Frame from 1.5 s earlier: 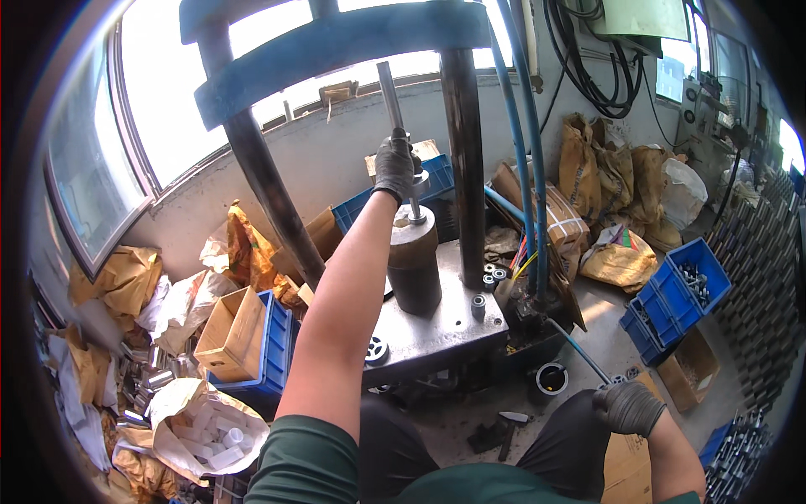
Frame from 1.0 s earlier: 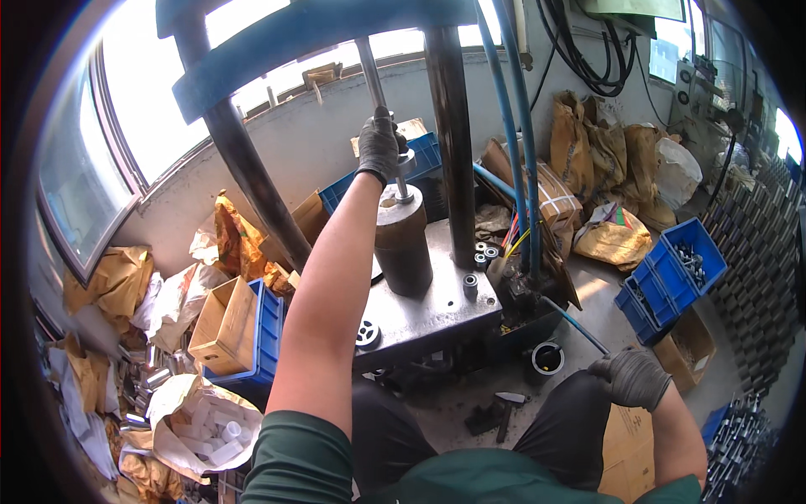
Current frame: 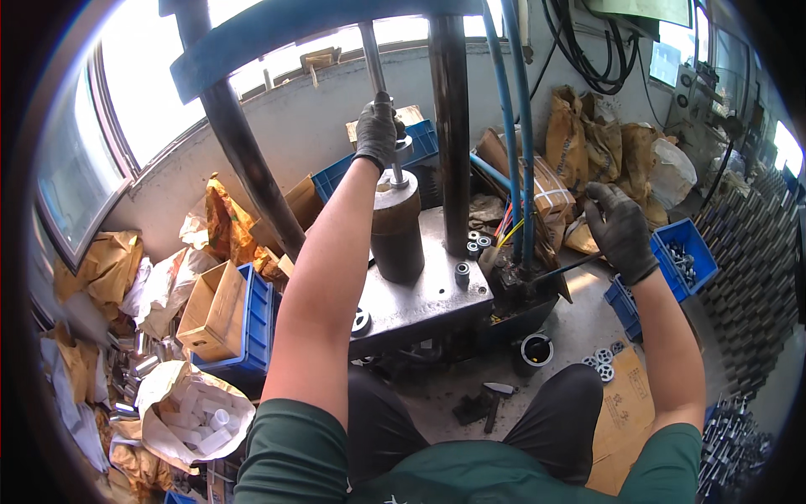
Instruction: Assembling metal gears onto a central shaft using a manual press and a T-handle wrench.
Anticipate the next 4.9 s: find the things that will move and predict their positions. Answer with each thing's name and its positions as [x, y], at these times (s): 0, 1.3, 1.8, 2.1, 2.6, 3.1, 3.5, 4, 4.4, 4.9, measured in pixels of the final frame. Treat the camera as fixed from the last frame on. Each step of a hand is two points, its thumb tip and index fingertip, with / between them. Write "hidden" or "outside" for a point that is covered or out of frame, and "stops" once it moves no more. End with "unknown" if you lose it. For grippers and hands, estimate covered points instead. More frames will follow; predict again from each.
steel shaft with fitted gear and bearings: [392, 154] [468, 375] [628, 436] outside hidden hidden hidden hidden hidden hidden
blue press lever with ball knob: [573, 265] [574, 301] stops
steel sleeve tube: [371, 55] [381, 282] stops
left hand: [381, 90]/[392, 111] [449, 333]/[465, 350] [472, 342]/[475, 339] [470, 368]/[473, 361] [450, 360]/[452, 349] [288, 493]/[292, 493] outside outside outside outside
right hand: [590, 206]/[589, 192] [492, 375]/[480, 371] [626, 457]/[620, 440] outside outside [583, 317]/[582, 316] [551, 333]/[556, 335] [591, 327]/[593, 319] [592, 324]/[594, 318] [567, 334]/[570, 336]

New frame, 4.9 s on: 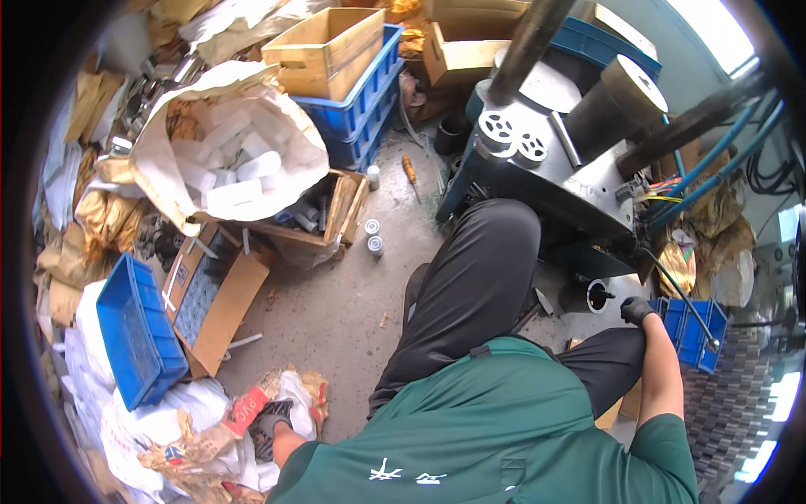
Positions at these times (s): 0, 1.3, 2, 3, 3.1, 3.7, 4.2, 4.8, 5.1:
stepped steel shaft: hidden [545, 172] [597, 118] [557, 101] [557, 129] [591, 207] [599, 224] [586, 237] [585, 223]
silver spoked gear wheel: [531, 147] [531, 147] hidden [532, 148] [530, 152] [543, 164] [579, 279] [592, 294] [600, 268]
small ball bearing: hidden [613, 145] [614, 113] hidden hidden [602, 220] [591, 211] [580, 201] [577, 180]
left hand: [291, 402]/[258, 407] [513, 221]/[507, 221] [546, 142]/[547, 115] [533, 163]/[528, 138] [532, 165]/[533, 134] [539, 179]/[565, 161] [588, 274]/[584, 276] [609, 277]/[604, 284] [606, 252]/[607, 261]
right hand: [623, 308]/[622, 310] [622, 152]/[612, 134] [619, 96]/[595, 98] [562, 91]/[556, 97] [576, 123]/[569, 122] [621, 223]/[607, 213] [611, 201]/[607, 203] [579, 209]/[580, 202] [571, 191]/[573, 170]

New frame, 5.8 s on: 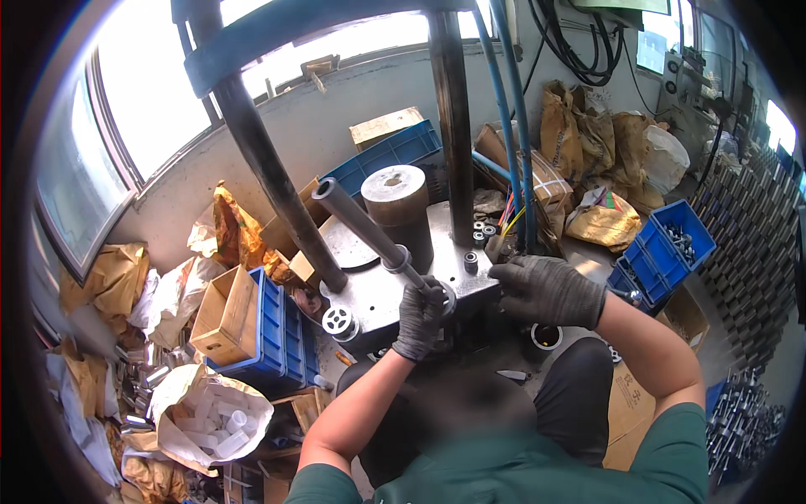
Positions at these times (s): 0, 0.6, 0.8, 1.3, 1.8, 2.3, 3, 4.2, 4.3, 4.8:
blue press lever with ball knob: [576, 279] [567, 277] [574, 255] [563, 283] [573, 303] [573, 303] [571, 258] [570, 288] [573, 299] [572, 250]
steel sleeve tube: [356, 220] [310, 82] [348, 66] [347, 68] [356, 66] [356, 69] [356, 76] [355, 78] [354, 78] [360, 81]
stepped steel shaft: [413, 277] [350, 141] [365, 134] [368, 134] [373, 129] [373, 133] [377, 147] stops
silver spoked gear wheel: [441, 300] [378, 176] [383, 178] [385, 179] [391, 178] [390, 179] [388, 180] [386, 179] [385, 178] [393, 178]
small ball bearing: [397, 260] [335, 115] [359, 103] [359, 105] [367, 104] [366, 108] [368, 113] [368, 116] stops
left hand: [440, 288]/[436, 284] [371, 154]/[371, 157] [382, 153]/[382, 157] [386, 149]/[384, 151] [387, 149]/[386, 152] [389, 154]/[387, 157] [379, 132]/[369, 129] [360, 113]/[371, 110] [356, 116]/[370, 111] [375, 138]/[384, 142]
right hand: [506, 305]/[495, 270] [592, 284]/[594, 270] [594, 210]/[596, 195] [594, 319]/[590, 302] [595, 356]/[596, 350] [599, 359]/[599, 354] [599, 210]/[595, 195] [603, 325]/[595, 314] [601, 345]/[593, 336] [600, 201]/[594, 184]

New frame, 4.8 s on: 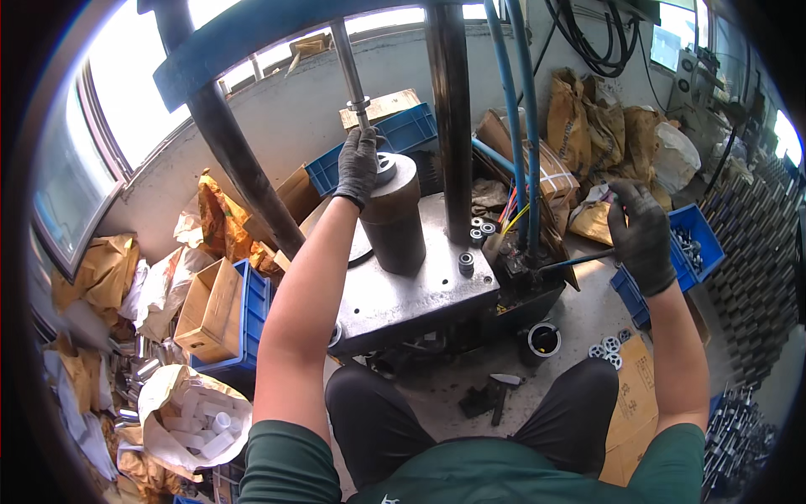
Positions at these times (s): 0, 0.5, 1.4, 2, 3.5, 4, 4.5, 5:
blue press lever with ball knob: [579, 260] [569, 316] [571, 306] [573, 310] [566, 299] [576, 239] [574, 237] [576, 246]
steel sleeve tube: [348, 62] [345, 67] [349, 80] [354, 91] [351, 98] [354, 85] stops
small ball bearing: [358, 105] [355, 103] [360, 112] [364, 122] stops
left hand: [362, 124]/[373, 129] [363, 127]/[373, 136] [366, 128]/[377, 139] [365, 131]/[373, 132] [349, 124]/[372, 135] [368, 147]/[364, 137] [466, 265]/[463, 257] [464, 298]/[460, 292]
right hand: [616, 209]/[611, 189] [596, 383]/[593, 373] [604, 364]/[598, 352] [602, 375]/[599, 366] [611, 343]/[602, 330] [564, 147]/[578, 125] [571, 153]/[580, 146] [580, 162]/[583, 156]

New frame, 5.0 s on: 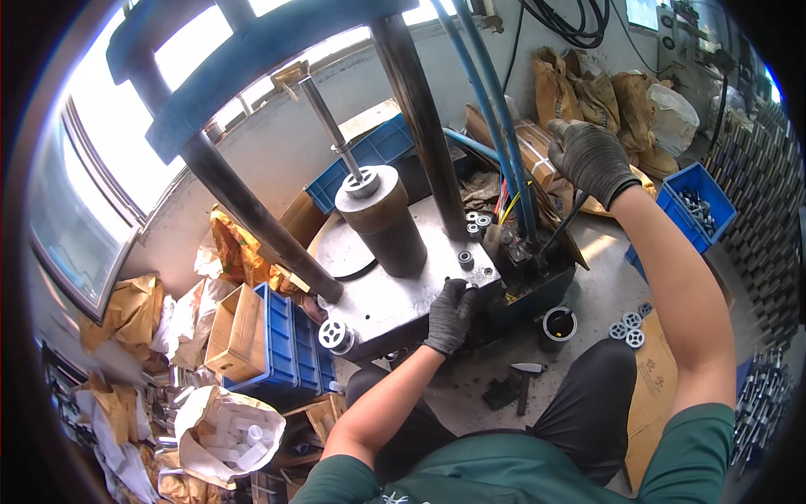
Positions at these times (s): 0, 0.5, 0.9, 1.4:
blue press lever with ball knob: [563, 227] [602, 275] stops
small ball bearing: [469, 289] [495, 332] [487, 305] [446, 225]
left hand: [470, 292]/[466, 287] [484, 327]/[493, 314] [414, 247]/[416, 232] [344, 127]/[354, 139]
right hand: [556, 141]/[560, 134] [534, 354]/[529, 329] [485, 325]/[485, 305] [445, 238]/[447, 227]

